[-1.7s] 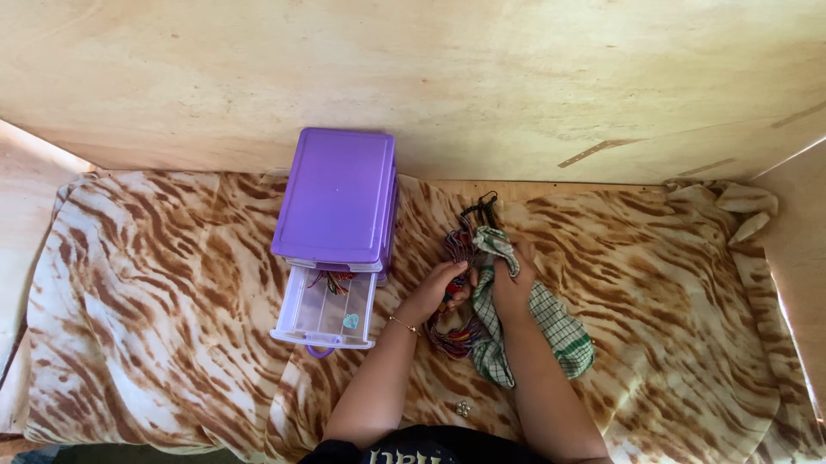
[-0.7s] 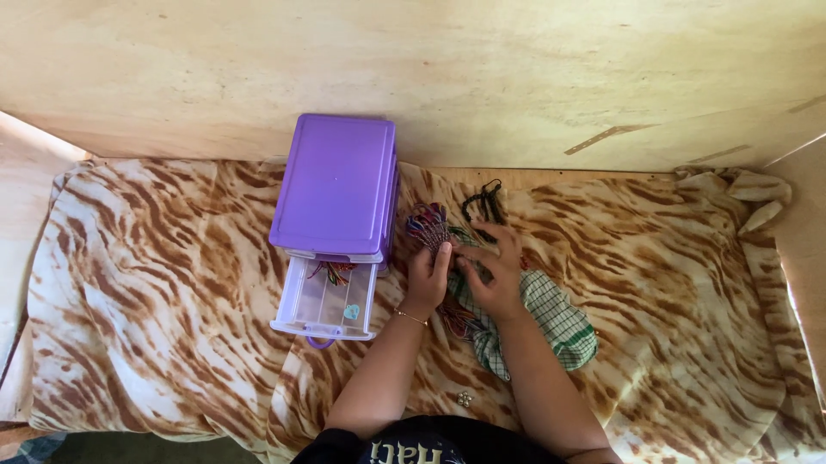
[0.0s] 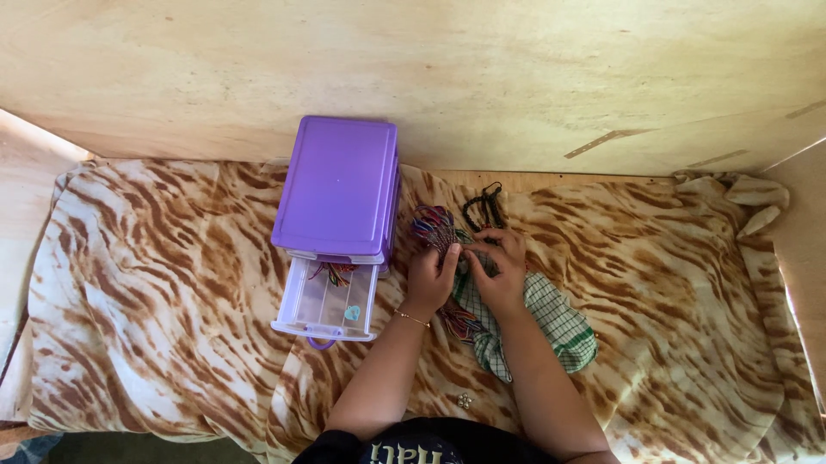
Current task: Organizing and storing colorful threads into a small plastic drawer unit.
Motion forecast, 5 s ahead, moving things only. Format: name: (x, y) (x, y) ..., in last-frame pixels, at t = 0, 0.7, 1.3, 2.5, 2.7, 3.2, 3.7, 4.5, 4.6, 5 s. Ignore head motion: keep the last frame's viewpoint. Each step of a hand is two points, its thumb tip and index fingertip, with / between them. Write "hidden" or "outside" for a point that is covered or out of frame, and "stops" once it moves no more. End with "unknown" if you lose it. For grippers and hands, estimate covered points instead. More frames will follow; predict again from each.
bundle of multicolored threads: (443, 242) (447, 242) (447, 241) (444, 247) (442, 247) (441, 251) (429, 247) (419, 242) (422, 242) (430, 231)
green and white checked cloth: (538, 317) (539, 317) (540, 316) (537, 319) (538, 319) (533, 315) (532, 316) (529, 314) (529, 315) (515, 305)
left hand: (458, 247)/(452, 268) (467, 252)/(448, 272) (465, 252)/(449, 268) (461, 250)/(462, 241) (464, 253)/(459, 243) (456, 260)/(450, 256) (445, 250)/(445, 236) (437, 242)/(435, 232) (442, 242)/(423, 228) (436, 232)/(435, 235)
right hand: (466, 252)/(468, 247) (466, 256)/(475, 253) (465, 257)/(473, 252) (478, 256)/(471, 249) (462, 258)/(470, 253) (470, 260)/(467, 239) (457, 264)/(463, 256) (463, 257)/(466, 258) (473, 255)/(474, 255) (544, 228)/(525, 231)

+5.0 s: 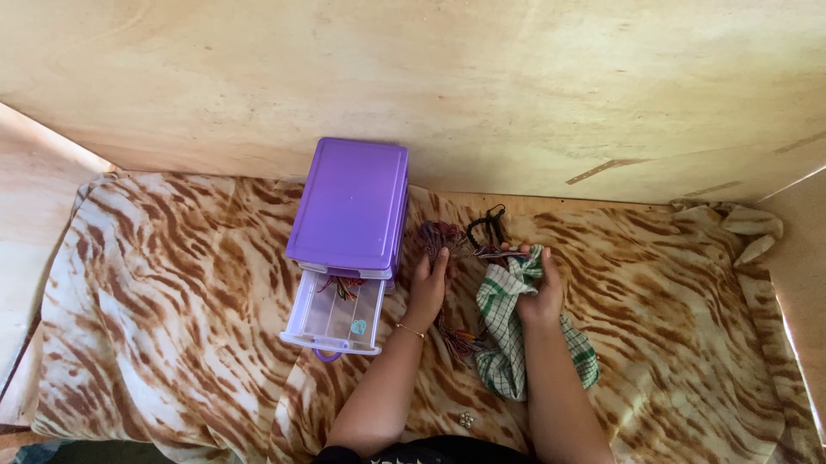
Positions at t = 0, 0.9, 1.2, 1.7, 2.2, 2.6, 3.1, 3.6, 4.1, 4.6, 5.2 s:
bundle of multicolored threads: (440, 247) (450, 268) (442, 265) (431, 252) (454, 261) (445, 257) (443, 257) (448, 261) stops
green and white checked cloth: (521, 322) (534, 336) (535, 336) (532, 327) (537, 337) stops
left hand: (446, 249)/(444, 252) (463, 286)/(454, 294) (449, 274)/(456, 277) (445, 258)/(444, 264) (465, 276)/(466, 275) (465, 276)/(456, 285) (462, 269)/(454, 281) (458, 273)/(456, 286) (456, 271)/(452, 286) (462, 277)/(456, 290) (458, 271)/(456, 285)
right hand: (550, 248)/(532, 250) (477, 280)/(467, 260) (484, 269)/(480, 249) (510, 265)/(508, 249) (484, 275)/(475, 251) (481, 280)/(469, 258) (492, 279)/(482, 258) (478, 286)/(464, 261) (485, 274)/(485, 250) (477, 287)/(465, 263) (481, 282)/(475, 254)

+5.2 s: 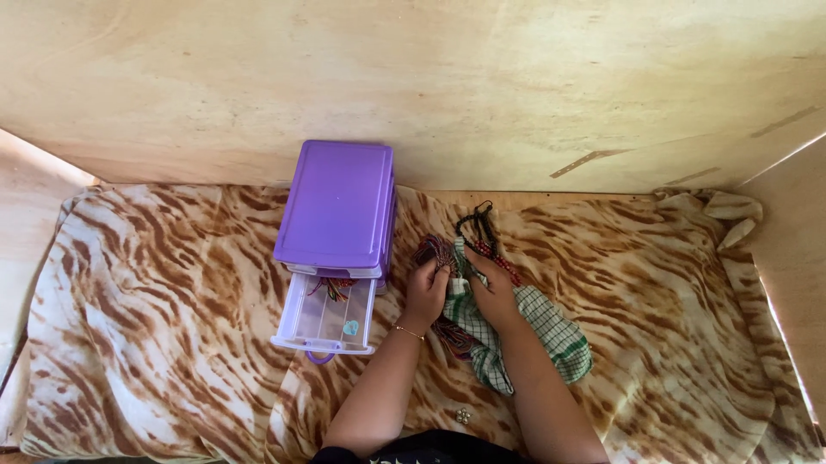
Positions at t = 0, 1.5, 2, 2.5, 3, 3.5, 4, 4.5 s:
left hand: (448, 266)/(446, 280) (452, 269)/(449, 284) (435, 257)/(442, 273) (457, 266)/(456, 249) (454, 263)/(454, 263) (458, 263)/(456, 272) (435, 259)/(427, 244) (446, 263)/(449, 274)
right hand: (471, 275)/(463, 248) (464, 280)/(455, 259) (462, 279)/(455, 263) (460, 271)/(457, 256) (464, 271)/(464, 252) (476, 268)/(472, 247) (462, 282)/(445, 259) (469, 271)/(463, 245)

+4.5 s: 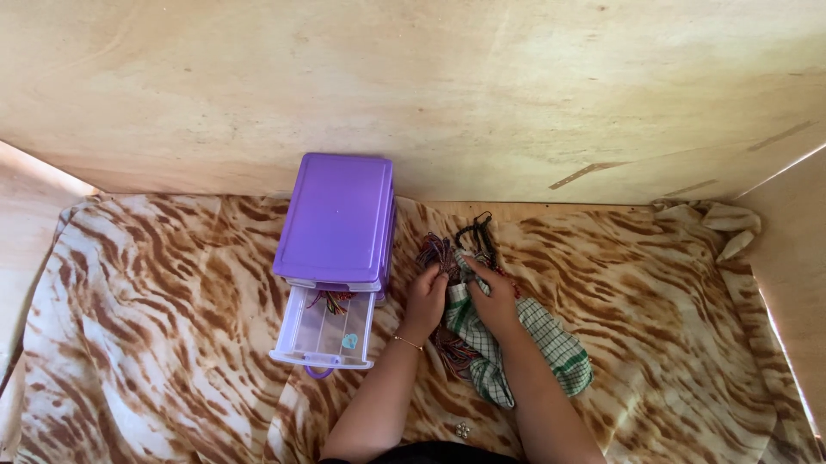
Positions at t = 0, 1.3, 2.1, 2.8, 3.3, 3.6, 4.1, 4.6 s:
bundle of multicolored threads: (441, 260) (441, 266) (456, 286) (447, 283) (454, 282) (457, 282) (458, 274) (459, 272)
green and white checked cloth: (527, 338) (528, 335) (525, 337) (510, 329) stops
left hand: (446, 273)/(449, 284) (436, 285)/(448, 254) (478, 285)/(451, 243) (456, 279)/(460, 255) (464, 284)/(460, 243) (467, 286)/(461, 244) (451, 268)/(452, 240) (445, 265)/(438, 297)
right hand: (469, 281)/(463, 256) (479, 277)/(482, 272) (465, 288)/(456, 264) (477, 268)/(471, 264) (472, 276)/(471, 270) (475, 275)/(477, 274) (478, 267)/(477, 266) (481, 269)/(469, 266)

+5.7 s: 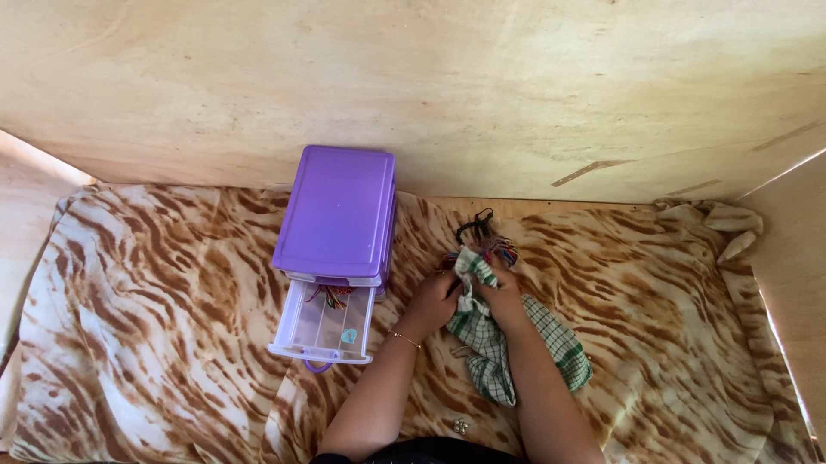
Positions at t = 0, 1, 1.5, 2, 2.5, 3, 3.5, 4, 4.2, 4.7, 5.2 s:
bundle of multicolored threads: (478, 250) (473, 264) (467, 263) (446, 234) (468, 257) (471, 261) (472, 261) (453, 260) (450, 268) (488, 251) (424, 283)
left hand: (465, 283)/(469, 270) (472, 289)/(461, 300) (448, 270)/(462, 273) (439, 258)/(449, 254) (461, 273)/(465, 265) (464, 273)/(461, 264) (469, 276)/(473, 253) (449, 272)/(447, 263) (448, 280)/(443, 268) (458, 309)/(431, 260) (420, 321)/(391, 278)
right hand: (475, 283)/(470, 273) (504, 264)/(503, 251) (508, 255)/(504, 251) (500, 259)/(521, 229) (475, 271)/(484, 244) (478, 271)/(480, 257) (481, 267)/(485, 253) (476, 269)/(482, 244) (474, 276)/(481, 249) (502, 264)/(513, 242) (437, 288)/(442, 268)

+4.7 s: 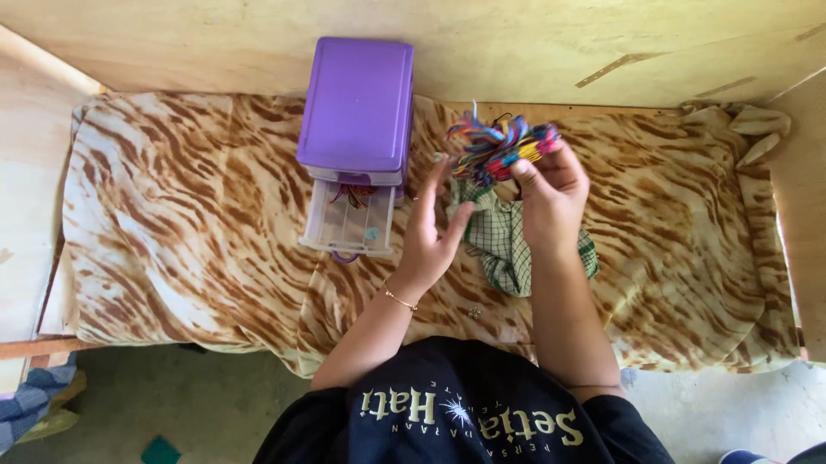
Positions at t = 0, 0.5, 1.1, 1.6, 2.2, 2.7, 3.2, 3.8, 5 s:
bundle of multicolored threads: (503, 148) (438, 182) (361, 209) (365, 204) (361, 198) (374, 198) (380, 197) (382, 196) (375, 196)
left hand: (471, 206)/(445, 158) (435, 215)/(406, 171) (371, 243)/(349, 222) (364, 254)/(363, 243) (367, 247)/(369, 229) (360, 210)/(360, 199) (356, 212)/(374, 183) (362, 209)/(367, 180) (376, 210)/(367, 182)
right hand: (518, 161)/(530, 137) (450, 190)/(455, 169) (365, 217)/(371, 205) (388, 213)/(389, 194) (387, 239)/(367, 211) (398, 230)/(391, 209) (397, 231)/(386, 208) (394, 233)/(388, 211) (395, 203)/(390, 195)

